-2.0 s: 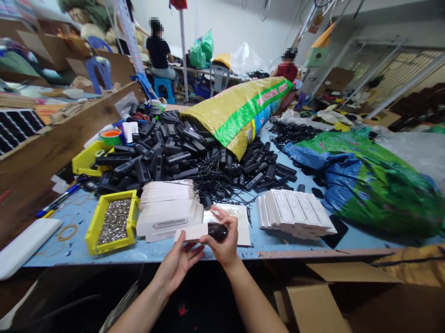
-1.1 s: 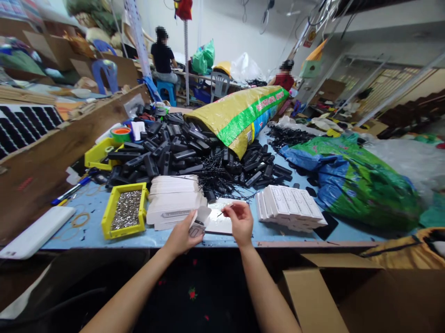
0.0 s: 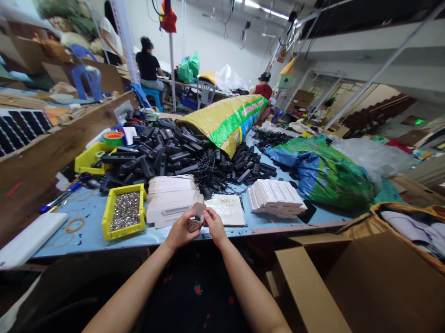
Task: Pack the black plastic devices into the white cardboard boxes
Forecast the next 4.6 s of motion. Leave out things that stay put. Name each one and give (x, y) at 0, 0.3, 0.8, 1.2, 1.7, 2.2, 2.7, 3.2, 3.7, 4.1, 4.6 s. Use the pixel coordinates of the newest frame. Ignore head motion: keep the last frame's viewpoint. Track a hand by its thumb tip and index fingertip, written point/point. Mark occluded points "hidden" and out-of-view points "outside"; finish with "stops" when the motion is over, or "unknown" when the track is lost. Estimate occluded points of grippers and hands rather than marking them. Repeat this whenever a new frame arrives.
white cardboard box: (195, 219) (196, 220) (197, 220) (199, 217) (199, 217) (196, 216) (196, 216) (197, 215) (198, 216) (295, 181) (300, 188)
left hand: (196, 228)/(195, 214) (197, 230)/(195, 217) (198, 227)/(192, 209) (202, 224)/(195, 199) (202, 223)/(196, 200) (199, 219)/(194, 202) (198, 222)/(194, 203) (200, 220)/(195, 202) (201, 221)/(195, 202) (209, 203)/(198, 187) unknown
right hand: (204, 210)/(201, 212) (200, 213)/(198, 211) (200, 218)/(194, 210) (202, 216)/(198, 209) (202, 220)/(198, 210) (197, 220)/(196, 207) (198, 220)/(195, 208) (197, 221)/(196, 208) (196, 227)/(200, 207) (284, 196)/(296, 184) (304, 190)/(307, 187)

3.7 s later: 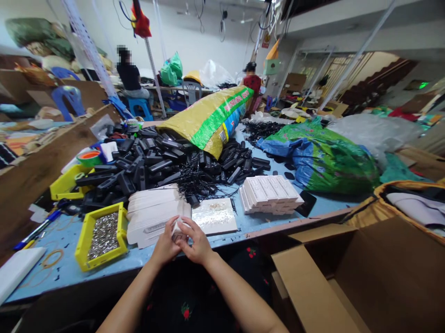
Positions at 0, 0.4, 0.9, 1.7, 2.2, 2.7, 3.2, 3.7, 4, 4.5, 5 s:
white cardboard box: (179, 232) (277, 180) (291, 185) stops
black plastic device: hidden hidden hidden (214, 190) (207, 202) (205, 208) (207, 210) (204, 213) (217, 210) (211, 209) (211, 209)
white cardboard box: hidden hidden hidden hidden hidden hidden hidden (156, 223) (162, 225) (166, 233) (175, 235)
left hand: (185, 236)/(177, 216) (185, 218)/(173, 201) unknown
right hand: (177, 246)/(179, 223) (270, 196)/(282, 180) (295, 184)/(298, 180) (213, 187)/(216, 181) (205, 200)/(207, 198) (211, 198)/(209, 202) (214, 199)/(212, 203) (211, 203)/(210, 207) (210, 207)/(213, 207) (180, 229)/(178, 219) (189, 221)/(184, 215)

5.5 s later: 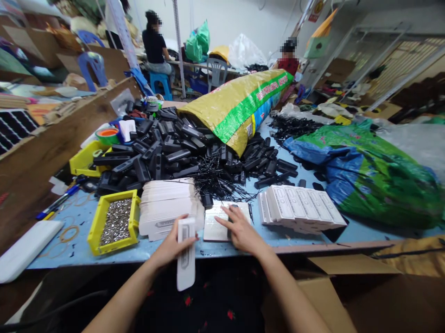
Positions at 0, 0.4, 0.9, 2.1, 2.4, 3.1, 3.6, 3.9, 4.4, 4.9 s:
black plastic device: (233, 218) (218, 228) (225, 220) hidden hidden hidden hidden hidden hidden hidden
white cardboard box: (186, 253) (187, 232) (201, 227) (197, 232) (195, 230) (229, 227) hidden hidden hidden hidden
black plastic device: hidden hidden hidden hidden hidden hidden (229, 154) (222, 156) (229, 175) (226, 217)
left hand: (193, 237)/(190, 215) (180, 228)/(188, 225) (191, 241)/(186, 227) (202, 238)/(193, 210) (200, 234)/(190, 207) (173, 222)/(164, 203) (124, 222)/(124, 229) (135, 227)/(133, 224) (184, 220)/(184, 218) (210, 232)/(202, 229)
right hand: (227, 234)/(213, 225) (225, 238)/(235, 220) (214, 230)/(225, 211) (199, 231)/(193, 221) (197, 228)/(191, 218) (228, 240)/(236, 212) (230, 164)/(239, 157) (227, 159)/(231, 157) (236, 180)/(239, 177) (238, 207)/(235, 208)

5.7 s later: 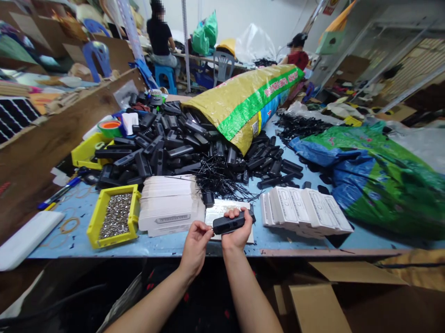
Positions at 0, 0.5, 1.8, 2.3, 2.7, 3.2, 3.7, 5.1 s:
black plastic device: (233, 221) (251, 231) (237, 224) (237, 224) (237, 224) (237, 224) (237, 224) hidden
white cardboard box: (170, 222) (170, 222) (174, 248) (193, 239) (193, 256) (196, 256) (193, 261) (189, 231)
left hand: (212, 230)/(204, 230) (191, 233)/(190, 221) (187, 250)/(192, 241) (191, 261)/(196, 228) (208, 252)/(197, 210) (213, 254)/(209, 213) (210, 257)/(209, 221) (194, 237)/(187, 214)
right hand: (247, 210)/(243, 211) (239, 220)/(240, 220) (193, 253)/(191, 238) (211, 240)/(210, 235) (207, 240)/(199, 229) (214, 237)/(208, 224) (211, 250)/(203, 234) (199, 223)/(197, 217)

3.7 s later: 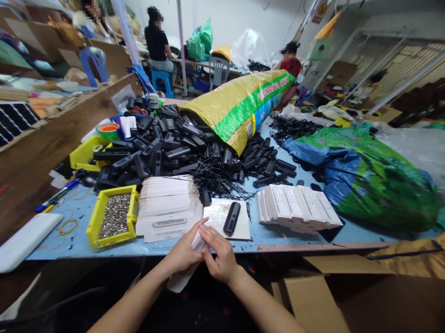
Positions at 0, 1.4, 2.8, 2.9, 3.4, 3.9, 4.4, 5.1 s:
white cardboard box: (191, 255) (187, 228) hidden hidden hidden hidden hidden hidden
black plastic device: (206, 197) (206, 197) (206, 197) (205, 197) (227, 219) (221, 218) (223, 220) (228, 222)
left hand: (208, 252)/(206, 219) (192, 234)/(185, 212) unknown
right hand: (209, 245)/(201, 230) (196, 219)/(195, 214) (240, 198)/(237, 189) (216, 202)/(209, 193) (234, 201)/(231, 200) (228, 209)/(229, 209) (230, 210)/(230, 209) (224, 219)/(226, 218)

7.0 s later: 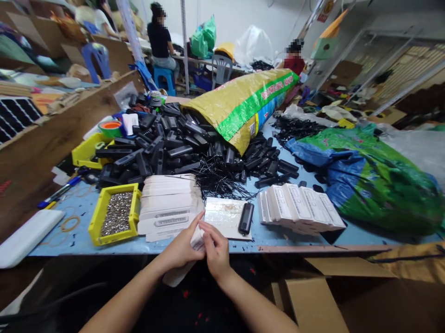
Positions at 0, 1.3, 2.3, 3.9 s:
black plastic device: (246, 218) (216, 225) hidden hidden
white cardboard box: (188, 254) (193, 229) (212, 189) hidden
left hand: (204, 251)/(202, 212) (186, 230)/(190, 227) (214, 203)/(211, 183) (117, 212)/(118, 209)
right hand: (204, 233)/(199, 223) (216, 237)/(215, 217) (218, 188)/(217, 189) unknown

